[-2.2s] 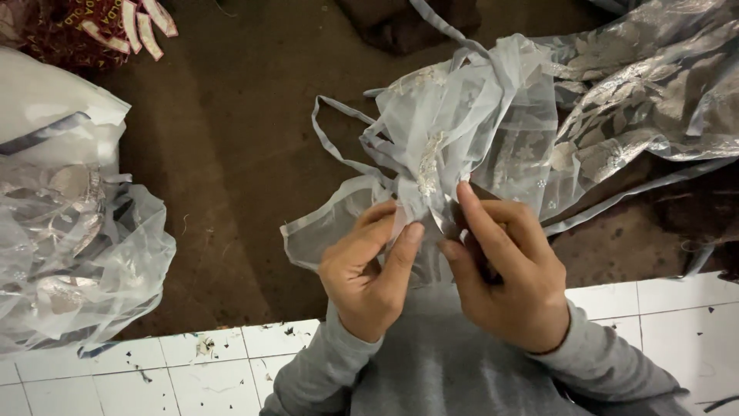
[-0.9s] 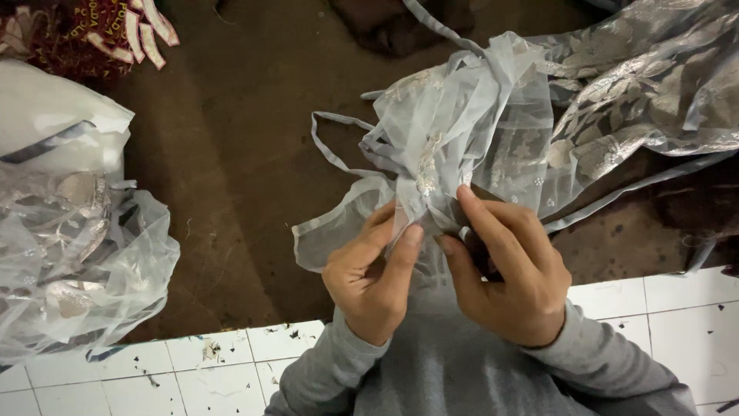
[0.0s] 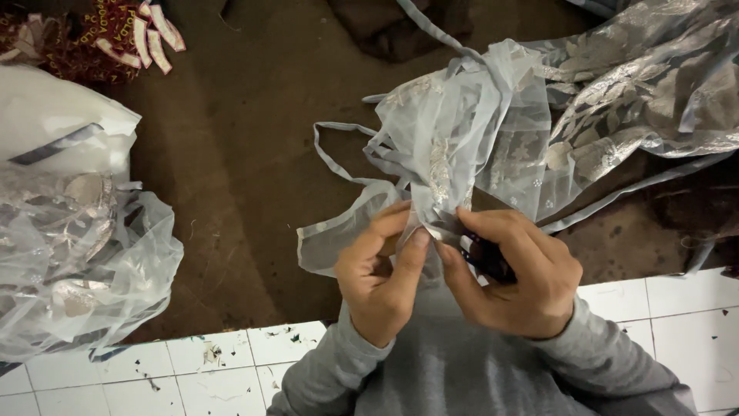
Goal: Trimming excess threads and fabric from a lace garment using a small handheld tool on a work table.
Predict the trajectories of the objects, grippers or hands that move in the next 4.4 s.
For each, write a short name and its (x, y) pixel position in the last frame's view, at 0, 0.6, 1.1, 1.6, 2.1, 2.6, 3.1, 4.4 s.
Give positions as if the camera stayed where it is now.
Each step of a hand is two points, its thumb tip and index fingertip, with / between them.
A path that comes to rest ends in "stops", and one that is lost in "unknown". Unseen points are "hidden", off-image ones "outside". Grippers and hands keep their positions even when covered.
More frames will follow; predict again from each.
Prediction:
sheer gray lace garment: (462, 148) (466, 147) (467, 147) (463, 152) (473, 155) (474, 158) (476, 160) (484, 162)
black-handled thread snips: (473, 250) (477, 249) (475, 246) (529, 215) (481, 257) (486, 273) (498, 272) (532, 260)
left hand: (421, 234)/(423, 217) (425, 231)/(427, 218) (429, 229)/(431, 220) (420, 230)/(420, 211) (425, 244)/(424, 227) (438, 260)/(446, 251) (444, 271)/(444, 254) (435, 256)/(429, 239)
right hand: (441, 245)/(464, 218) (442, 248)/(468, 223) (444, 241)/(466, 225) (501, 203)/(512, 190) (442, 258)/(474, 233) (445, 278)/(483, 248) (458, 272)/(490, 257) (489, 262)/(504, 238)

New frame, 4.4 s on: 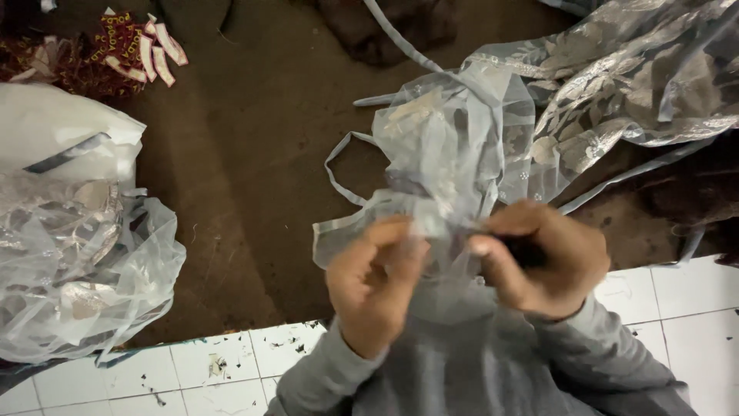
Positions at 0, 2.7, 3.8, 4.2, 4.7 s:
sheer gray lace garment: (460, 153) hidden (408, 154) (381, 159) (371, 138)
black-handled thread snips: (508, 244) hidden hidden hidden (474, 103)
right hand: (467, 246)/(482, 224) (298, 210)/(341, 116) (613, 82)/(630, 47) (469, 240)/(459, 193) (449, 107)/(490, 128)

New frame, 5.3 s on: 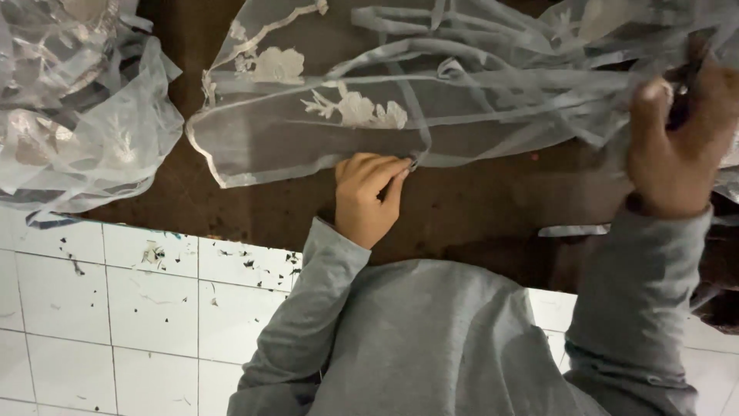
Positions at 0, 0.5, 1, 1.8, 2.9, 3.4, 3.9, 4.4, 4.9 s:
sheer gray lace garment: (456, 75) (458, 97) (460, 98) (455, 97) (459, 98) stops
black-handled thread snips: (686, 81) (483, 184) (460, 175) (447, 182) (442, 173) (442, 174) (475, 168) (446, 163) (459, 184)
left hand: (406, 168)/(410, 163) (395, 173)/(400, 170) (383, 166)/(392, 165) (372, 172)/(384, 168) (368, 178)/(378, 177) (369, 180)/(378, 182) (367, 178)/(375, 180) (360, 173)/(370, 175) (352, 255)/(335, 269)
right hand: (651, 85)/(680, 49) (461, 178)/(448, 153) (429, 170)/(431, 152) (426, 185)/(437, 167) (417, 175)/(432, 160) (418, 175)/(432, 159) (434, 173)/(454, 141) (412, 156)/(415, 154) (431, 190)/(437, 153)

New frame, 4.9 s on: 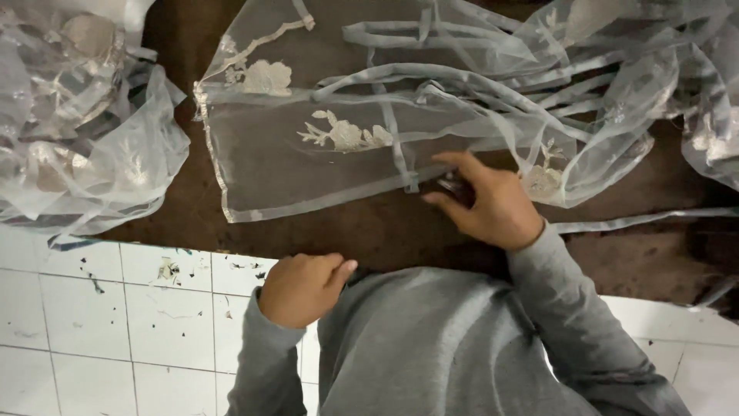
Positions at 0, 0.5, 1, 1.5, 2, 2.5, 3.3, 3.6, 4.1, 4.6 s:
sheer gray lace garment: (456, 102) (463, 101) (461, 97) (464, 93) (480, 95) (485, 89) (513, 79) (521, 68) stops
black-handled thread snips: (457, 187) (441, 180) (473, 146) (460, 168) (494, 161) (536, 152) (495, 182) (494, 174) (503, 164) (528, 165)
left hand: (356, 262)/(340, 276) (398, 170)/(404, 162) (400, 157)/(405, 161) (397, 139)/(402, 147) (383, 145)/(379, 160) (402, 161)/(407, 161) (428, 166)/(430, 169) (441, 158)/(445, 158) (437, 159)/(440, 165) (428, 158)/(432, 165)
right hand: (430, 194)/(434, 157) (437, 190)/(433, 159) (443, 135)/(446, 140) (427, 166)/(434, 180) (640, 94)/(632, 132) (505, 132)/(506, 110) (462, 187)/(479, 151) (462, 172)/(484, 130) (470, 167)/(480, 136) (484, 164)/(499, 145)

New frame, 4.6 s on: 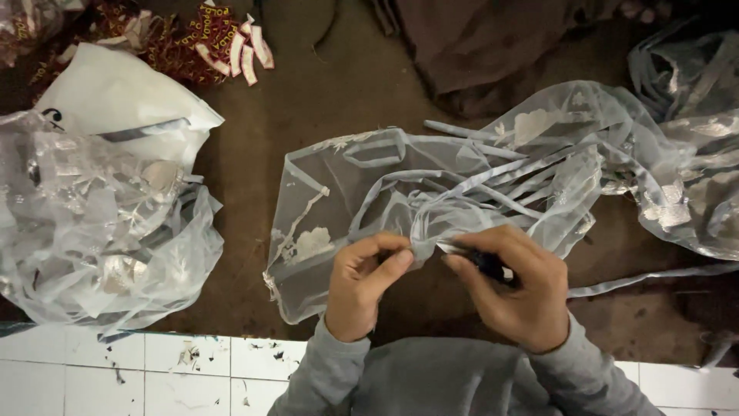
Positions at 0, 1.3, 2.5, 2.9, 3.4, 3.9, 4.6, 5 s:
sheer gray lace garment: (460, 194) (469, 202) (468, 199) (466, 200) (467, 200) (477, 201) (469, 206) (461, 217)
black-handled thread snips: (479, 260) (470, 282) (474, 279) (492, 272) (501, 253) (490, 283) (494, 249) (497, 304)
left hand: (407, 255)/(412, 259) (417, 272)/(419, 275) (419, 267)/(423, 270) (414, 264)/(418, 270) (410, 253)/(415, 254) (415, 253)/(418, 258) (439, 285)/(442, 296) (437, 266)/(443, 279)
right hand: (447, 261)/(456, 245) (441, 287)/(453, 261) (442, 282)/(453, 258) (458, 270)/(466, 252) (453, 242)/(456, 238) (442, 266)/(446, 253) (468, 249)/(445, 226) (467, 323)/(466, 288)

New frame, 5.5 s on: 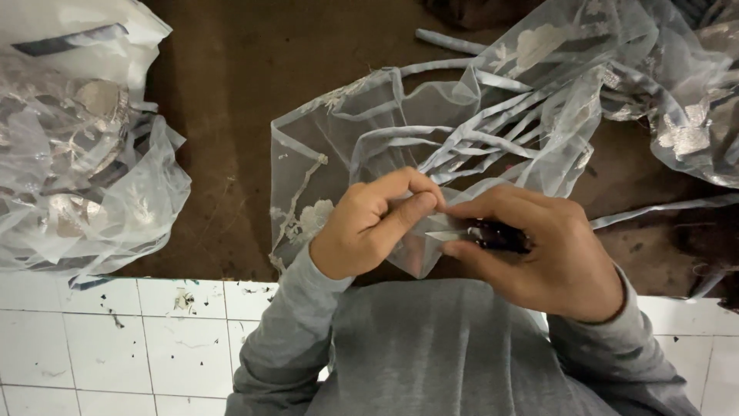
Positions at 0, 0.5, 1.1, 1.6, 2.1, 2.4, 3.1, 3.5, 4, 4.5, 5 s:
sheer gray lace garment: (456, 136) (455, 139) (454, 141) (456, 144) (457, 143) (452, 146) (430, 143) (439, 142) (447, 139) (458, 142) (459, 141)
black-handled thread snips: (479, 235) (472, 233) (466, 235) (464, 239) (497, 240) (484, 231) (456, 265) (466, 267) (500, 248) (483, 210) (501, 187)
left hand: (430, 200)/(438, 211) (431, 199)/(436, 211) (434, 206)/(439, 218) (440, 215)/(444, 230) (429, 216)/(435, 231) (397, 222)/(403, 233) (405, 260)/(387, 213) (414, 250)/(403, 234) (409, 240)/(408, 244) (410, 254)/(409, 243) (425, 250)/(423, 244)
right hand: (444, 254)/(447, 213) (439, 255)/(443, 219) (439, 261)/(440, 227) (437, 270)/(439, 238) (463, 288)/(439, 223) (428, 256)/(436, 247) (426, 244)/(421, 236) (445, 242)/(436, 238) (459, 247)/(453, 228) (446, 213)/(440, 207) (457, 191)/(459, 184)

